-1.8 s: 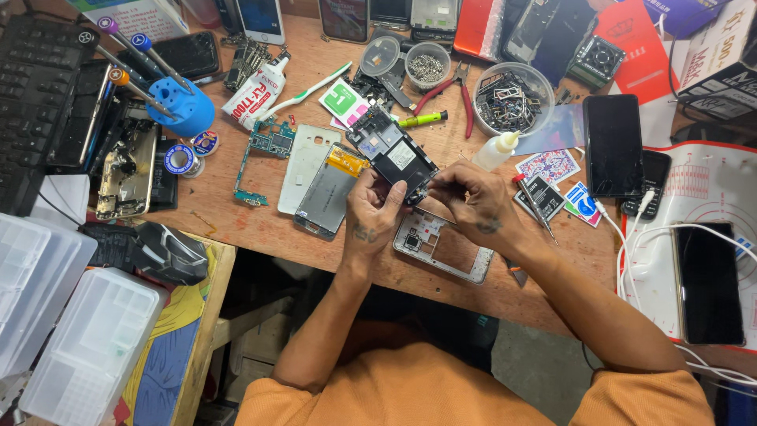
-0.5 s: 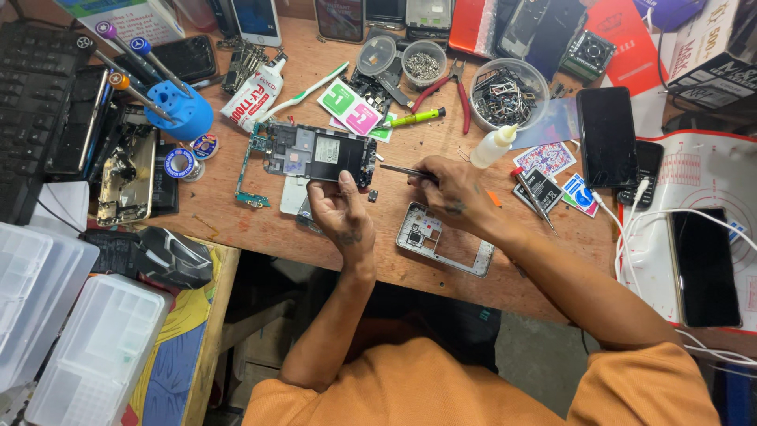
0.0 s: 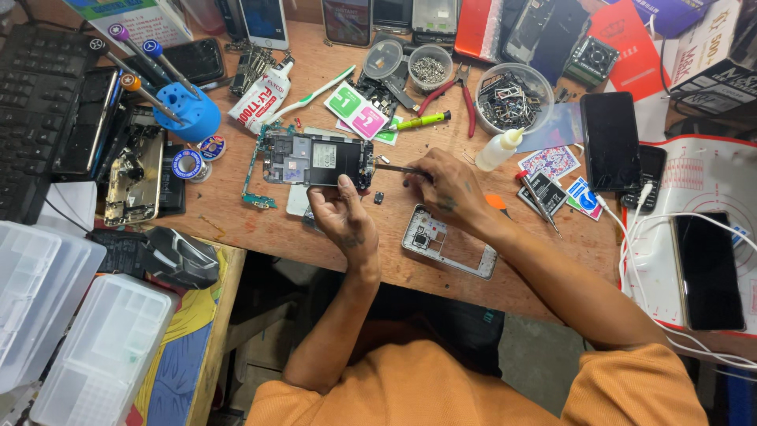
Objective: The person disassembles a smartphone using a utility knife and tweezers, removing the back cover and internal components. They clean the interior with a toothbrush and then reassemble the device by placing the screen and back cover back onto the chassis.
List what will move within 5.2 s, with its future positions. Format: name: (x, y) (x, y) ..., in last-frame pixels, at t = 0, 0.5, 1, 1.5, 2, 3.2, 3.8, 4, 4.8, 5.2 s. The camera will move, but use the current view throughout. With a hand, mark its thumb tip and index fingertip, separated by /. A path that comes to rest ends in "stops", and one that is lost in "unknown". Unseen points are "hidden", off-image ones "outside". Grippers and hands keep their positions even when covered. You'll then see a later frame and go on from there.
black phone chassis: (318, 160) (364, 152) (390, 155) (397, 154) (400, 155) (407, 155) (420, 174) (414, 188) (419, 213) (419, 222)
metal tweezers: (413, 170) (458, 165) (467, 173) (476, 169) (476, 170) (469, 172) (467, 170) (461, 180) (510, 166) (501, 166)
left hand: (344, 177)/(342, 176) (374, 173)/(379, 176) (393, 174)/(398, 174) (393, 174)/(401, 174) (396, 175)/(401, 166) (399, 175)/(406, 165) (398, 180)/(412, 183) (399, 179)/(407, 178) (420, 198)/(425, 185) (423, 207)/(430, 196)
right hand: (410, 176)/(411, 176) (453, 173)/(449, 175) (450, 188)/(451, 176) (448, 184)/(451, 176) (449, 183)/(453, 175) (448, 185)/(443, 179) (445, 190)/(439, 185) (442, 200)/(436, 193) (494, 174)/(475, 171) (468, 175)/(471, 163)

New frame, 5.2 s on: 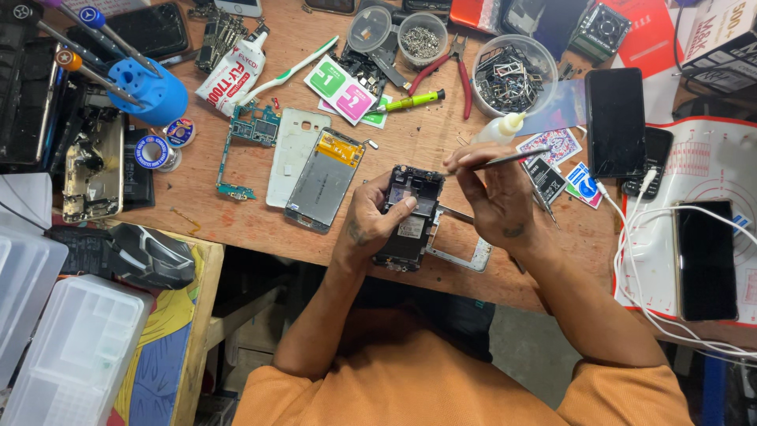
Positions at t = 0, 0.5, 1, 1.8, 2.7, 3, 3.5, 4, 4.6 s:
black phone chassis: (408, 218) (406, 219) (379, 180) (365, 186) (366, 178) stops
metal tweezers: (497, 162) (452, 158) (460, 149) (483, 165) (475, 177) (471, 174) (480, 167) stops
left hand: (412, 201)/(419, 189) (400, 198)/(417, 189) (412, 208)/(410, 194) (384, 200)/(388, 206) (384, 192)/(395, 199) (381, 191)/(392, 196) (383, 189)/(390, 186) stops
right hand: (460, 170)/(464, 158) (442, 178)/(438, 186) (439, 172)/(431, 171) (452, 181)/(453, 169) (440, 187)/(441, 178) (444, 189)/(442, 181) (447, 180)/(450, 174) stops

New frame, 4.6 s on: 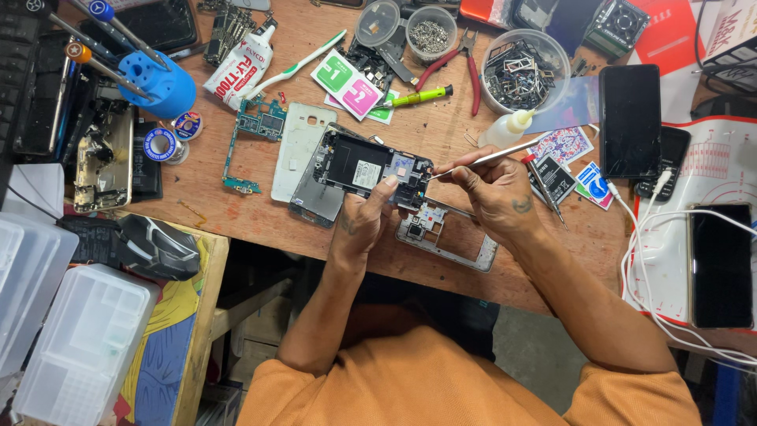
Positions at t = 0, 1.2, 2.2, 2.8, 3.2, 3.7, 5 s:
black phone chassis: (374, 169) (374, 171) (331, 161) (330, 164) (337, 164) (337, 167) (383, 199)
metal tweezers: (485, 160) (464, 177) (420, 150) (448, 144) (455, 180) (495, 188) (475, 182)
left hand: (393, 179)/(400, 181) (398, 179)/(406, 188) (354, 157)/(368, 157) (354, 159)/(370, 161) (362, 161)/(374, 166) (362, 163)/(376, 170) (422, 214)/(430, 206)
right hand: (459, 173)/(457, 165) (433, 187)/(431, 177) (421, 156)/(421, 155) (444, 152)/(442, 142) (461, 189)/(465, 182) (499, 193)/(503, 185) (444, 201)/(437, 178)

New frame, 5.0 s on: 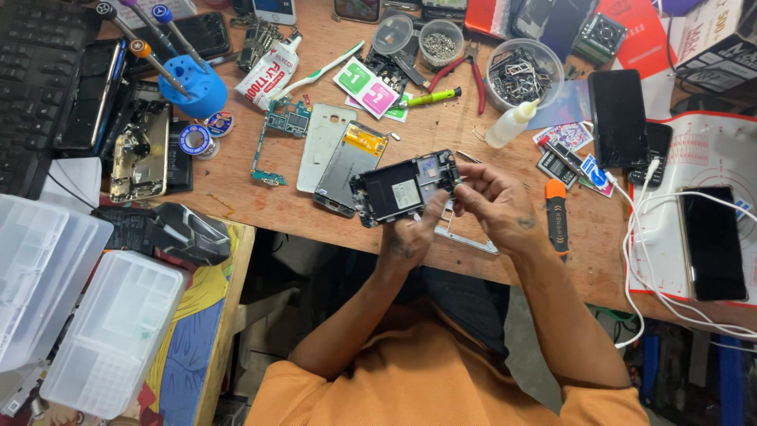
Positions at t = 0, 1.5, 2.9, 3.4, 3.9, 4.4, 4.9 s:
black phone chassis: (405, 188) (350, 162) (360, 169) (380, 149) (382, 150) (391, 155) (423, 173)
white and green toothbrush: (319, 72) (305, 67) (422, 102) (479, 207) (461, 220) (480, 205) (476, 196)
left hand: (443, 196)/(449, 192) (317, 170)/(380, 164) (338, 179)/(381, 168) (389, 151)/(412, 144) (388, 152)/(412, 143) (375, 156)/(402, 135) (420, 172)/(421, 150)
right hand: (461, 188)/(453, 169) (329, 63)/(321, 57) (438, 122)/(441, 117) (489, 216)/(477, 196) (473, 225)/(464, 204) (485, 213)/(481, 197) (481, 204)/(479, 185)

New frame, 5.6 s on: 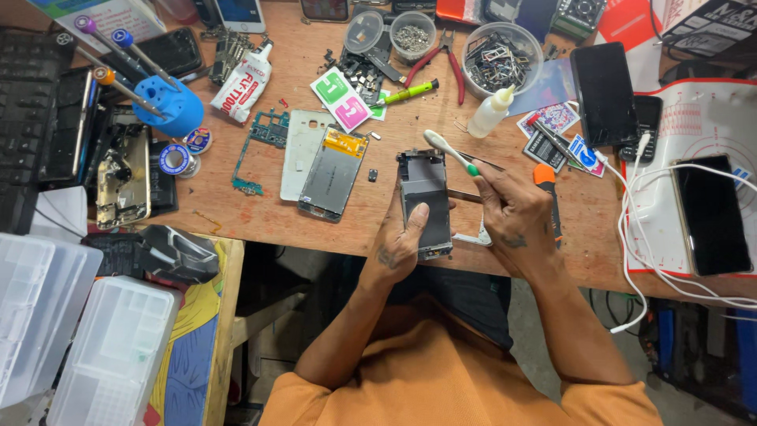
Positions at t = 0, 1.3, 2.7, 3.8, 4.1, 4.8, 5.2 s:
black phone chassis: (425, 204) (385, 172) (389, 203) (406, 213) (403, 213) (398, 224) (397, 222)
metal tweezers: (479, 162) (479, 162) (461, 205) (460, 231) (489, 229) (483, 242) (469, 256)
white and green toothbrush: (472, 169) (485, 174) (507, 164) stops
left hand: (422, 202)/(428, 177) (387, 183)/(400, 171) (405, 224)/(384, 211) (425, 242)/(415, 225) (441, 243)/(440, 193) (438, 241)/(425, 189) (442, 240)/(427, 191)
right hand: (475, 179)/(475, 159) (493, 162)/(497, 155) (463, 224)/(461, 200) (455, 242)/(454, 231) (498, 259)/(475, 223) (463, 232)/(476, 228) (455, 249)/(463, 247)

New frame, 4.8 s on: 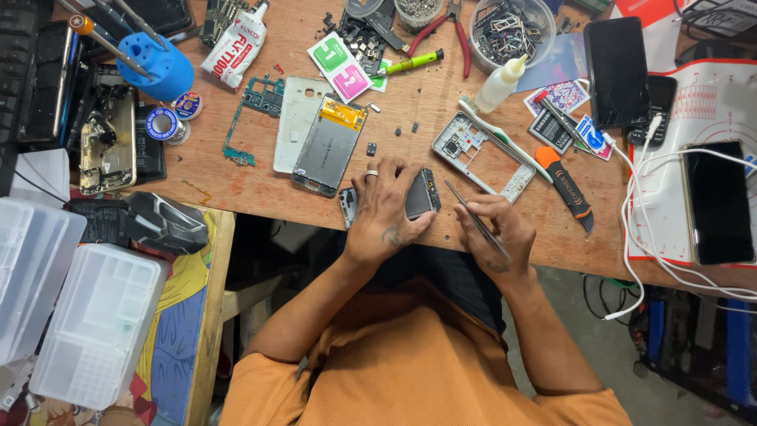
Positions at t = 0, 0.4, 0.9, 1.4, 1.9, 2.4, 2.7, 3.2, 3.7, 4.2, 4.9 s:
metal tweezers: (477, 220) (461, 235) (453, 223) (455, 228) (454, 229) (454, 220) (452, 221) (450, 218) (446, 211) (448, 214) (454, 218)
right hand: (457, 209)/(470, 206) (447, 227)/(456, 225) (440, 215)/(450, 214) (441, 218)/(452, 220) (440, 216)/(452, 219) (442, 207)/(453, 211) stops

